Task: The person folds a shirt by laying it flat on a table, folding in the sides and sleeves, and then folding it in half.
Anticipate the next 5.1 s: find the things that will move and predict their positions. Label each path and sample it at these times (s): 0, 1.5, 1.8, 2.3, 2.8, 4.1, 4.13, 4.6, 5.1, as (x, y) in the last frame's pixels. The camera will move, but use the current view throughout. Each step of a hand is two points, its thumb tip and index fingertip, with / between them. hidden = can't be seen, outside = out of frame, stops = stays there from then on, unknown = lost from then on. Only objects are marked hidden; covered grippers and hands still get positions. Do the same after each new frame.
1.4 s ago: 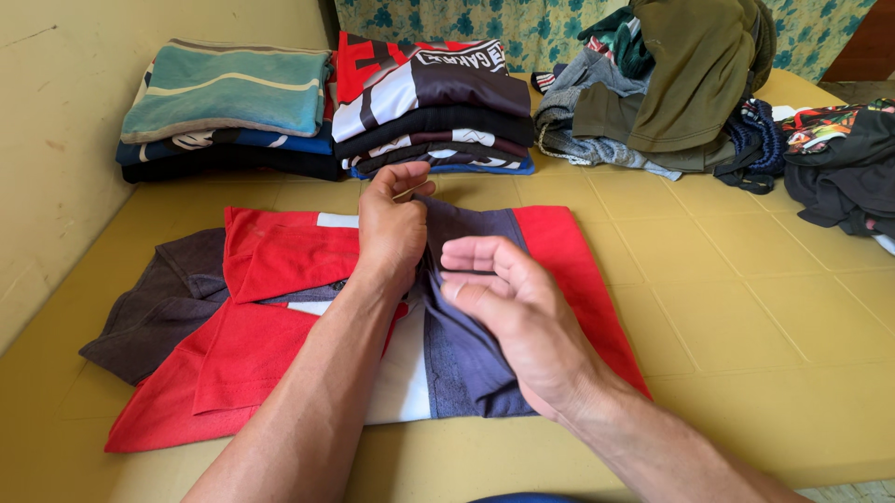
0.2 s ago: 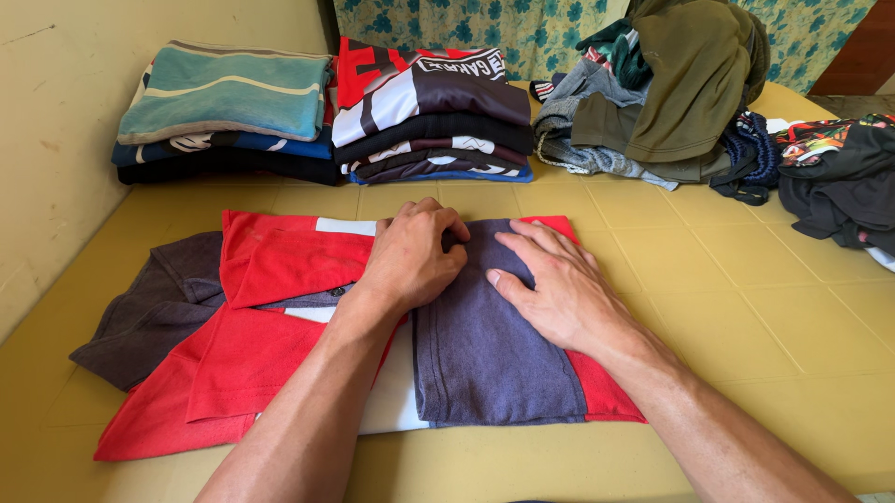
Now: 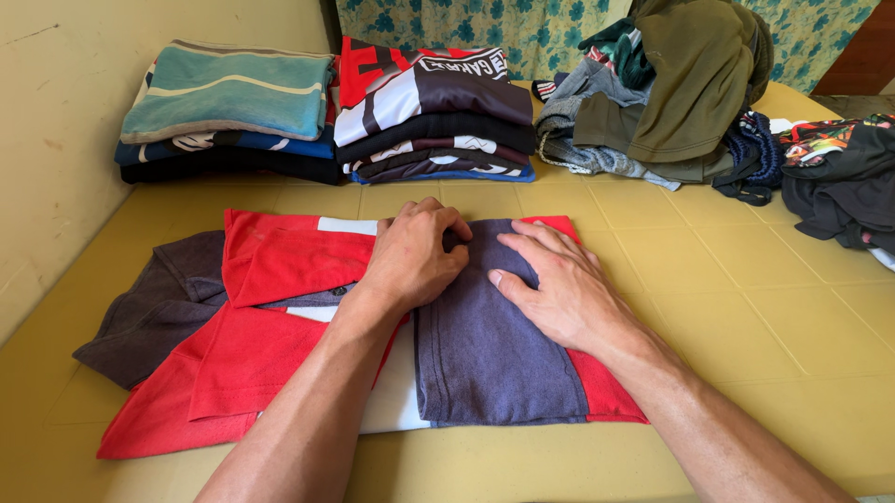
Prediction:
red, blue-gray and white polo shirt: (392, 327) (393, 326) (395, 328) (477, 325) (483, 325) (501, 312) (500, 312) (507, 310) (515, 310)
left hand: (459, 251)/(461, 238) (463, 251)/(464, 231) (462, 245)/(460, 228) (512, 291)/(492, 218) (518, 297)/(491, 234) (572, 306)/(556, 256) (577, 317)/(561, 262) (585, 337)/(566, 275) (584, 311)/(564, 257)

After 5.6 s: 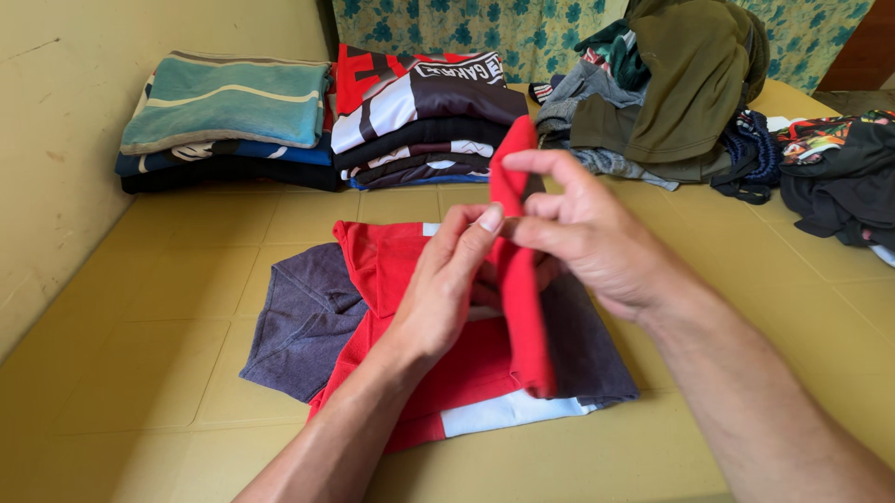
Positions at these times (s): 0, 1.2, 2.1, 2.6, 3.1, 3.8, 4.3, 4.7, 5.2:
red, blue-gray and white polo shirt: (454, 321) (384, 334) (442, 354) (443, 354) (465, 331) (466, 328) (472, 326) (475, 332) (450, 311)
left hand: (488, 216)/(510, 219) (282, 298)/(296, 279) (378, 270)/(381, 247) (366, 283)/(347, 253) (409, 252)/(405, 231) (396, 305)/(372, 261) (364, 332)/(312, 313) (365, 327)/(339, 300) (343, 273)/(345, 247)
right hand: (516, 225)/(509, 163) (402, 332)/(402, 272) (453, 286)/(450, 236) (452, 266)/(463, 226) (522, 272)/(540, 240) (486, 277)/(494, 229) (538, 277)/(572, 258) (530, 298)/(557, 293) (526, 268)/(533, 239)

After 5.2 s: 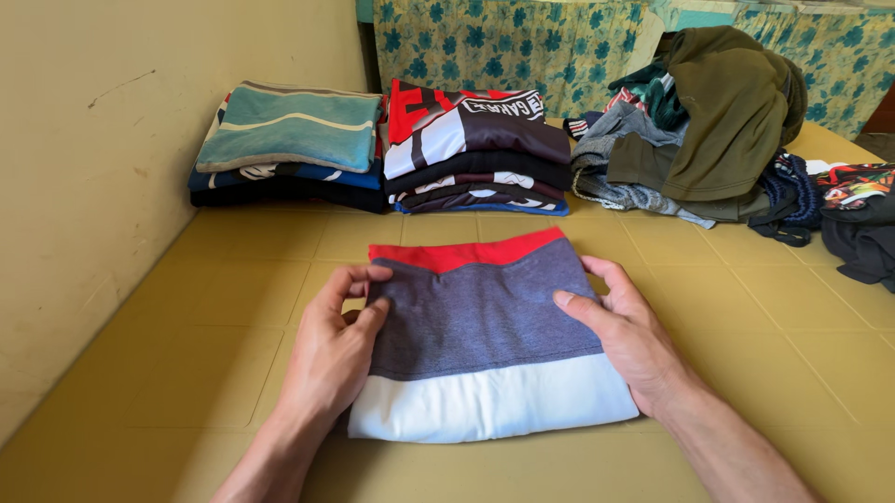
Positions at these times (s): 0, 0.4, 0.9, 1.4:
red, blue-gray and white polo shirt: (487, 335) (483, 333) (481, 321) (466, 212)
left hand: (387, 294)/(388, 269) (394, 323)/(385, 270) (392, 317)/(390, 251) (368, 214)/(353, 140)
right hand: (563, 296)/(567, 267) (554, 308)/(566, 237) (550, 309)/(551, 242) (548, 206)/(553, 126)

